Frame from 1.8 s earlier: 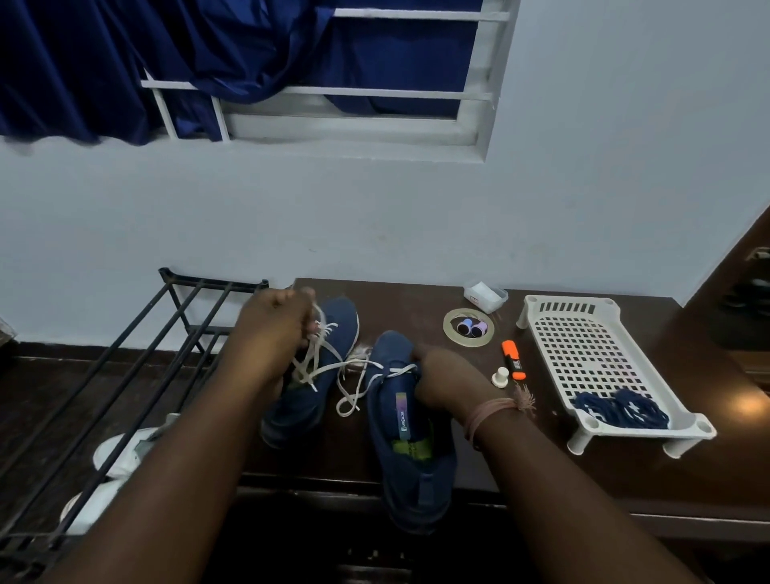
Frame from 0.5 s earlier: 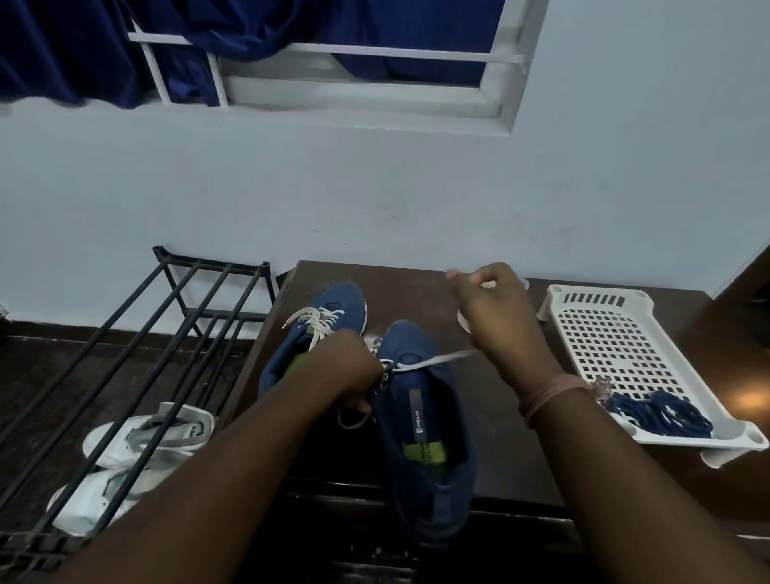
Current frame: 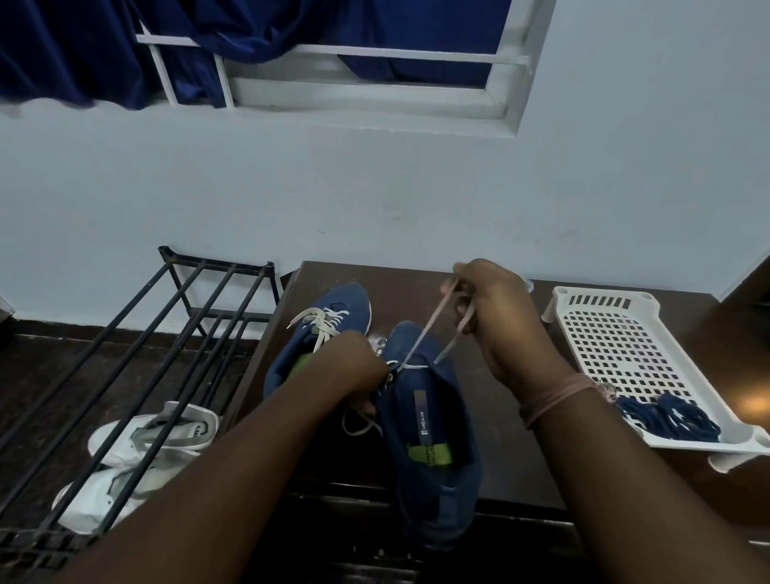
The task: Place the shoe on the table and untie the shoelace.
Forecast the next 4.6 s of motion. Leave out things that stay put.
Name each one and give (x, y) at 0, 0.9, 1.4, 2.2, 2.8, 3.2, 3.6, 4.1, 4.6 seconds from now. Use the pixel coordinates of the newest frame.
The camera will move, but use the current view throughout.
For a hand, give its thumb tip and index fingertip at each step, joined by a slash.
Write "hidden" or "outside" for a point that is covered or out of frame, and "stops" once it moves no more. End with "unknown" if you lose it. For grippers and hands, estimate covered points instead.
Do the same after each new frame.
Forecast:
white shoelace: (431, 328) (418, 360) (411, 361) (424, 367) (422, 366) (473, 334) (423, 362) (424, 363) (458, 356)
left hand: (376, 369)/(374, 371) (388, 363)/(379, 380) (379, 363)/(376, 373) (404, 365)/(413, 361) (398, 374)/(392, 373) (394, 372)/(393, 371) (395, 376)/(394, 372) (396, 377)/(392, 379) (392, 375)/(392, 373)
right hand: (454, 272)/(450, 293) (441, 337)/(453, 356) (427, 363)/(437, 375) (447, 373)/(458, 375) (453, 368)/(457, 368) (509, 242)/(507, 268) (449, 352)/(454, 363) (446, 363)/(466, 371) (459, 309)/(471, 329)

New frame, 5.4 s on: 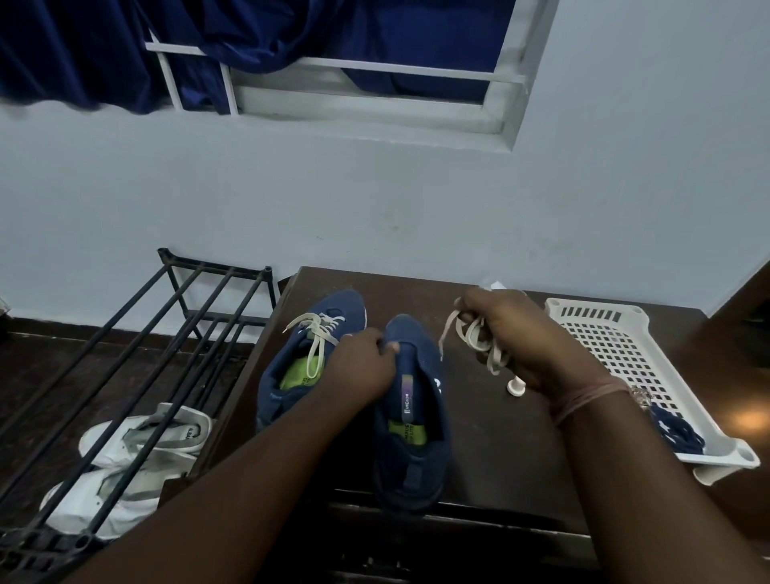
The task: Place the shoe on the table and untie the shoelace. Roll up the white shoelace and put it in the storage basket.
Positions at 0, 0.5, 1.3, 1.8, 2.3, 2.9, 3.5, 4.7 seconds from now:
white shoelace: (474, 336) (462, 382) (467, 403) (480, 394) (478, 381) (478, 385) (465, 390) (380, 297)
left hand: (392, 340)/(388, 346) (419, 344)/(430, 358) (390, 324)/(407, 312) (393, 311)/(417, 338) (411, 322)/(429, 338) (401, 329)/(424, 315) (403, 332)/(426, 327) (369, 283)/(393, 270)
right hand: (458, 303)/(468, 321) (440, 337)/(443, 341) (416, 315)/(414, 329) (437, 298)/(432, 306) (476, 270)/(470, 277) (467, 310)/(462, 318) (431, 300)/(424, 304) (394, 333)/(399, 348)

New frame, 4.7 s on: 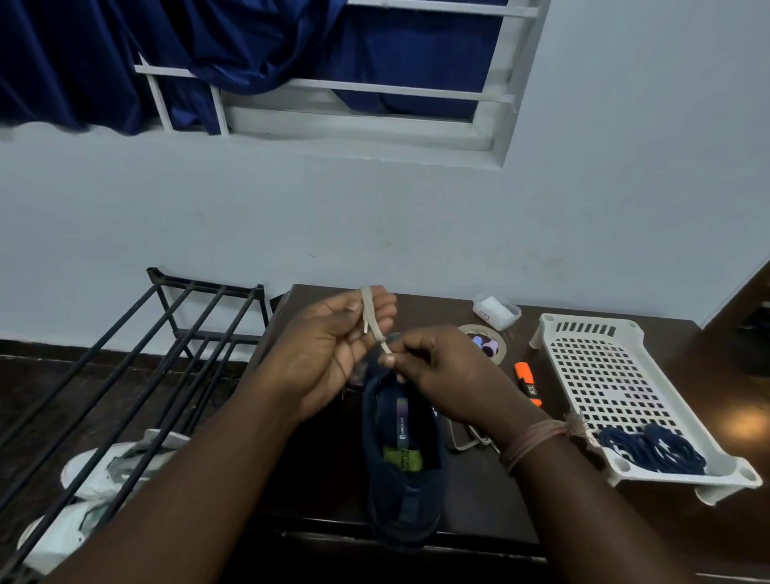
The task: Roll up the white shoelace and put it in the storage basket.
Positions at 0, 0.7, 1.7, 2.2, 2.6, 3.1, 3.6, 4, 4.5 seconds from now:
white shoelace: (373, 320) (377, 322) (390, 348) (367, 317) (387, 371) (369, 328) (387, 344) stops
left hand: (362, 306)/(385, 293) (369, 312)/(390, 299) (392, 331)/(400, 364) (357, 305)/(378, 293) (393, 345)/(411, 368) (365, 320)/(386, 318) (384, 345)/(418, 336) (387, 364)/(399, 359) (388, 345)/(401, 340)
right hand: (388, 357)/(393, 373) (392, 366)/(406, 383) (403, 344)/(400, 355) (382, 367)/(393, 386) (414, 337)/(410, 341) (383, 366)/(382, 379) (404, 338)/(404, 336) (391, 354)/(383, 352) (396, 358)/(377, 355)

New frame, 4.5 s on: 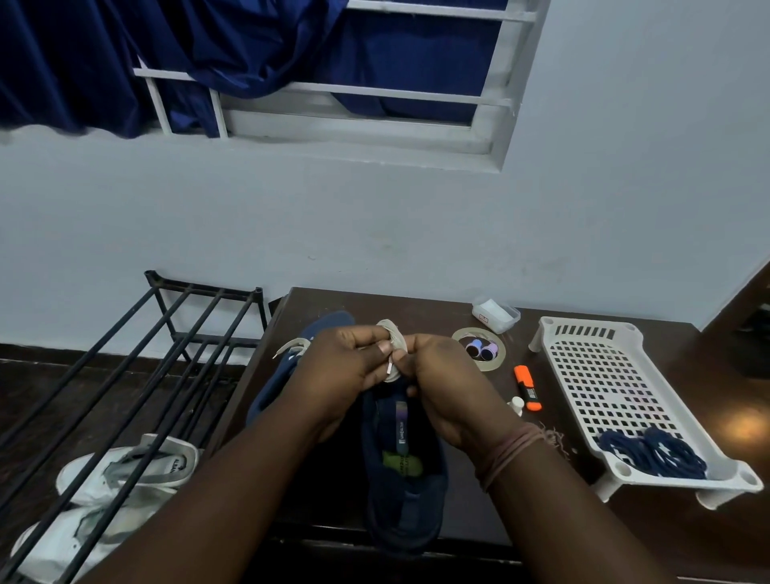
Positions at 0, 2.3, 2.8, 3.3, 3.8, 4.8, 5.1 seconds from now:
navy blue sneaker: (404, 460) (404, 460) (404, 460) (404, 460) (393, 452) (301, 468) (316, 370)
navy blue sneaker: (286, 367) (286, 367) (286, 367) (286, 367) (326, 367) (371, 304) (411, 416)
white shoelace: (392, 347) (587, 347) (566, 353) stops
left hand: (387, 348)/(400, 344) (599, 343)/(589, 332) (561, 349)/(569, 345) (494, 345)/(496, 347) (295, 363)/(274, 355) (330, 317)/(314, 346) (359, 430)/(332, 385)
right hand: (396, 362)/(376, 359) (605, 348)/(608, 347) (578, 341)/(592, 346) (546, 360)/(547, 362) (407, 390)/(431, 396) (368, 324)/(375, 344) (441, 440)/(437, 440)

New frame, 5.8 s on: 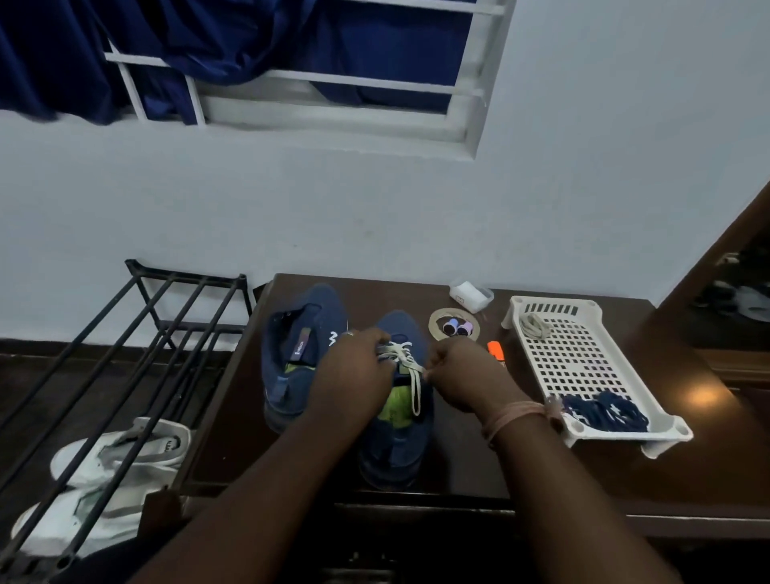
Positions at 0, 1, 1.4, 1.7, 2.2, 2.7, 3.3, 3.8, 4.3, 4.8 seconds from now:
navy blue sneaker: (397, 403) (402, 406) (394, 406) (394, 406) (394, 406) (392, 403) (395, 402) (406, 419) (402, 410) (398, 406)
white shoelace: (404, 361) (406, 349) (392, 350) (396, 351) (395, 349) (394, 353) (396, 362) (411, 361) (407, 356) (397, 347)
left hand: (387, 361)/(387, 339) (401, 366)/(400, 368) (394, 360)/(389, 378) (391, 357)/(395, 372) (332, 273)/(331, 294) (384, 363)/(365, 369) (361, 372)/(363, 357) (410, 373)/(402, 363) (423, 355)/(401, 348) (387, 305)/(404, 315)
right hand: (430, 371)/(435, 376) (417, 293)/(397, 288) (418, 362)/(412, 364) (419, 357)/(408, 361) (471, 255)/(475, 284) (403, 379)/(419, 369) (433, 365)/(445, 372) unknown

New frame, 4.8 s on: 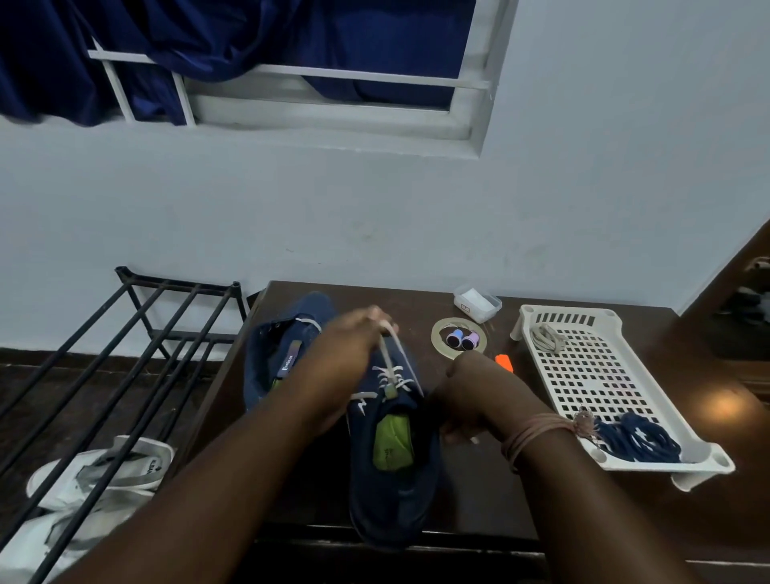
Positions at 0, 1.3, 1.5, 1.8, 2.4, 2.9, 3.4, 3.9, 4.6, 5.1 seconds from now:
white shoelace: (392, 365) (382, 367) (370, 370) (383, 376) (367, 372) (397, 363) (406, 352) (408, 381) (355, 377) (382, 377)
left hand: (381, 316)/(399, 329) (356, 375)/(363, 375) (381, 403)/(361, 402) (361, 393)/(362, 396) (355, 402)/(355, 395) (356, 397)/(353, 393) (357, 393)/(387, 380) (387, 380)/(380, 381) (335, 305)/(329, 307) (369, 388)/(360, 388)
right hand: (437, 392)/(442, 398) (408, 331)/(432, 341) (372, 349)/(391, 344) (402, 385)/(390, 365) (363, 364)/(398, 385) (446, 252)/(438, 305) (492, 237)/(459, 292) (423, 325)/(437, 357) (424, 374)/(420, 363) (403, 386)/(405, 391)

